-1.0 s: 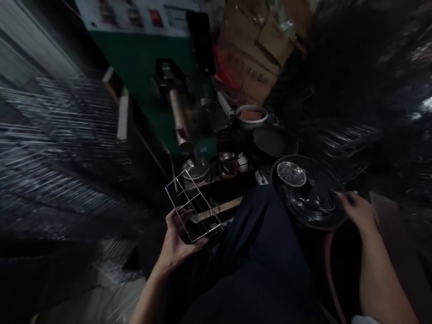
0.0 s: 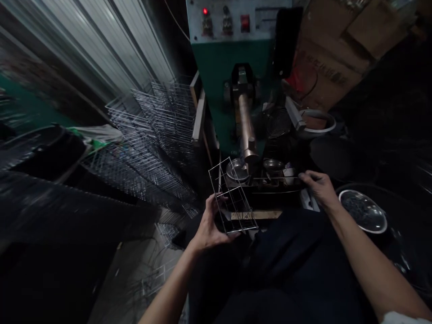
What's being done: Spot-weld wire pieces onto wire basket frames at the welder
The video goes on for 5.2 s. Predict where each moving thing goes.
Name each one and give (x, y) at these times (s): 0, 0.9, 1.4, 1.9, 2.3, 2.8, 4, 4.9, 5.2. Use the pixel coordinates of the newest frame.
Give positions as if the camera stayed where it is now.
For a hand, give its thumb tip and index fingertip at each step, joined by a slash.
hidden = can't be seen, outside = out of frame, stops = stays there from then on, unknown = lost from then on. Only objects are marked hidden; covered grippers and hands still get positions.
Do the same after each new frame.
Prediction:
rectangular wire basket frame: (232, 198) (236, 187) (241, 186) (240, 182) (241, 181) (240, 178) (237, 179) (240, 192) (243, 197)
U-shaped wire handle: (273, 183) (260, 184) (260, 180) (259, 178) (258, 176) (258, 174) (261, 173) (262, 183) (259, 184)
U-shaped wire handle: hidden hidden hidden hidden hidden hidden hidden (343, 167) (265, 186)
left hand: (238, 233)/(219, 194) (239, 220)/(224, 184) (240, 215)/(226, 180) (242, 211)/(229, 179) (241, 211)/(228, 178) (242, 206)/(229, 175) (243, 203)/(230, 174) (240, 216)/(231, 187) (241, 223)/(233, 190)
right hand: (300, 175)/(309, 185) (283, 171)/(292, 178) (281, 167)/(289, 174) (280, 166)/(286, 172) (280, 164)/(285, 170) (279, 163)/(284, 168) (369, 269)/(366, 262) (383, 174)/(379, 179) (293, 170)/(301, 178)

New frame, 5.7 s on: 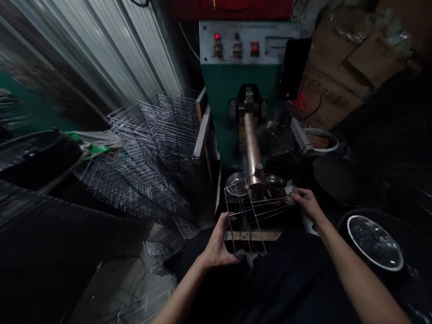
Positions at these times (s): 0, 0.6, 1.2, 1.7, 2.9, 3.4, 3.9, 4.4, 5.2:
rectangular wire basket frame: (244, 220) (245, 218) (246, 216) (245, 215) (236, 246) (247, 233) (245, 223) (246, 220) (244, 215)
U-shaped wire handle: (262, 203) (262, 201) (261, 199) (262, 198) (270, 222) (264, 214) (261, 204) (261, 200) (261, 199)
U-shaped wire handle: (265, 212) (264, 209) (264, 207) (264, 206) (264, 237) (267, 224) (262, 213) (263, 208) (263, 209)
left hand: (241, 255)/(229, 212) (240, 252)/(228, 209) (242, 251)/(232, 209) (241, 249)/(233, 208) (230, 286)/(225, 233) (242, 267)/(235, 228) (240, 253)/(234, 218) (241, 247)/(233, 214) (242, 247)/(235, 212)
right hand: (290, 193)/(299, 201) (288, 190)/(292, 196) (288, 189)/(293, 195) (288, 189)/(295, 195) (292, 245)/(290, 239) (283, 203)/(286, 209) (276, 195)/(285, 201) (275, 192)/(284, 197) (285, 198)/(287, 202)

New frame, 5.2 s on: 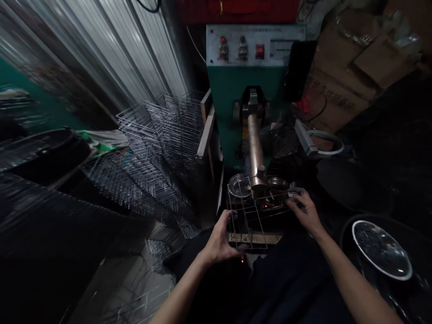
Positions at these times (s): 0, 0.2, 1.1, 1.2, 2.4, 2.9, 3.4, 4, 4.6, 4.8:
rectangular wire basket frame: (246, 216) (247, 216) (244, 204) (245, 204) outside outside outside outside outside outside
U-shaped wire handle: (263, 201) (263, 201) (260, 192) (260, 192) (255, 219) (257, 216) (258, 215) (257, 211) (258, 215) (257, 218)
U-shaped wire handle: (265, 211) (265, 212) (261, 201) (261, 201) (255, 209) (257, 207) (258, 205) (257, 202) (258, 206) (257, 209)
left hand: (243, 248)/(237, 213) (243, 248)/(236, 214) (242, 232)/(236, 203) (243, 230)/(236, 203) (234, 219)/(236, 209) (241, 207)/(244, 208) (241, 206)/(241, 212) (240, 204)/(240, 210) (238, 210)/(241, 210) (236, 215)/(239, 213)
right hand: (288, 200)/(290, 204) (281, 198)/(287, 204) (272, 188)/(280, 193) (272, 188)/(280, 193) (268, 212)/(260, 208) (275, 209)/(268, 202) (272, 205)/(269, 209) (271, 203)/(269, 207) (276, 208)/(274, 206) (280, 211)/(274, 207)

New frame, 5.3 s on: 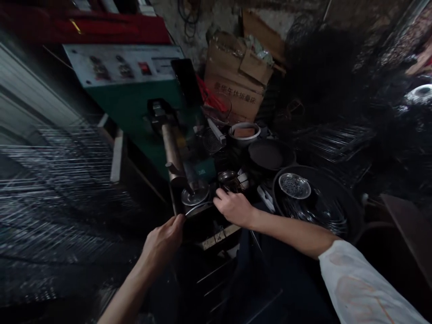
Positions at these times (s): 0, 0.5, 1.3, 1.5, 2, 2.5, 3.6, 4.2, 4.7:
rectangular wire basket frame: (233, 293) (227, 298) (229, 293) (227, 296) (231, 304) (239, 305) (245, 304) (243, 304) (241, 302)
left hand: (176, 225)/(182, 226) (180, 226)/(186, 224) (180, 223)/(185, 219) (178, 228)/(183, 223) (182, 219)/(185, 220) (185, 215)/(188, 212) (187, 212)/(189, 213) (187, 212)/(189, 215) (184, 210)/(186, 214)
right hand: (220, 202)/(218, 205) (223, 201)/(218, 198) (222, 201)/(218, 199) (223, 203)/(217, 197) (217, 201)/(217, 199) (215, 198)/(212, 199) (215, 199)/(214, 199) (215, 199)/(213, 198) (213, 197)/(210, 198)

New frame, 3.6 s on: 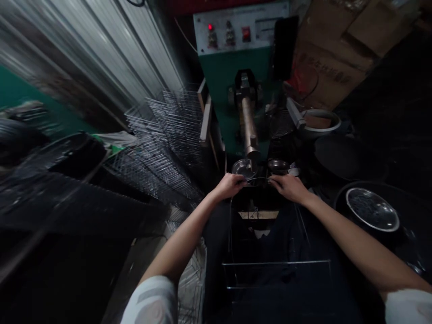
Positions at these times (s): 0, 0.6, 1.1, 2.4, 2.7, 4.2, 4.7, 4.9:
rectangular wire basket frame: (278, 284) (277, 283) (276, 280) (282, 268) (282, 266) (251, 263) (255, 248) (250, 241)
U-shaped wire handle: (258, 188) (257, 187) (256, 185) (255, 182) (255, 181) (258, 189) (264, 190) (271, 194)
U-shaped wire handle: (258, 180) (257, 180) (255, 178) (254, 175) (255, 174) (261, 193) (266, 192) (275, 206)
left hand: (245, 183)/(245, 185) (244, 183)/(245, 187) (243, 181)/(243, 185) (241, 177)/(240, 182) (240, 176)/(242, 181) (245, 284)/(243, 244) (261, 293)/(259, 246) (252, 299)/(237, 237)
right hand: (270, 182)/(267, 182) (271, 182)/(267, 181) (269, 179)/(266, 179) (265, 174)/(265, 177) (265, 174)/(265, 177) unknown

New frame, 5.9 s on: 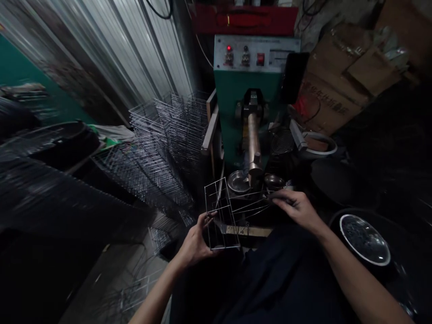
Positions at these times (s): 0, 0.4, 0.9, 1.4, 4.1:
rectangular wire basket frame: (221, 214) (222, 212) (219, 211) (218, 208) (209, 193)
U-shaped wire handle: (247, 197) (244, 196) (241, 194) (240, 191) (261, 163)
U-shaped wire handle: (250, 210) (245, 208) (242, 206) (241, 202) (263, 191)
left hand: (222, 248)/(213, 214) (220, 242)/(214, 210) (216, 239)/(211, 210) (214, 233)/(210, 207) (218, 232)/(202, 194)
right hand: (274, 200)/(269, 198) (264, 199)/(256, 197) (260, 200)/(250, 198) (259, 196)/(250, 194) (313, 219)/(308, 216)

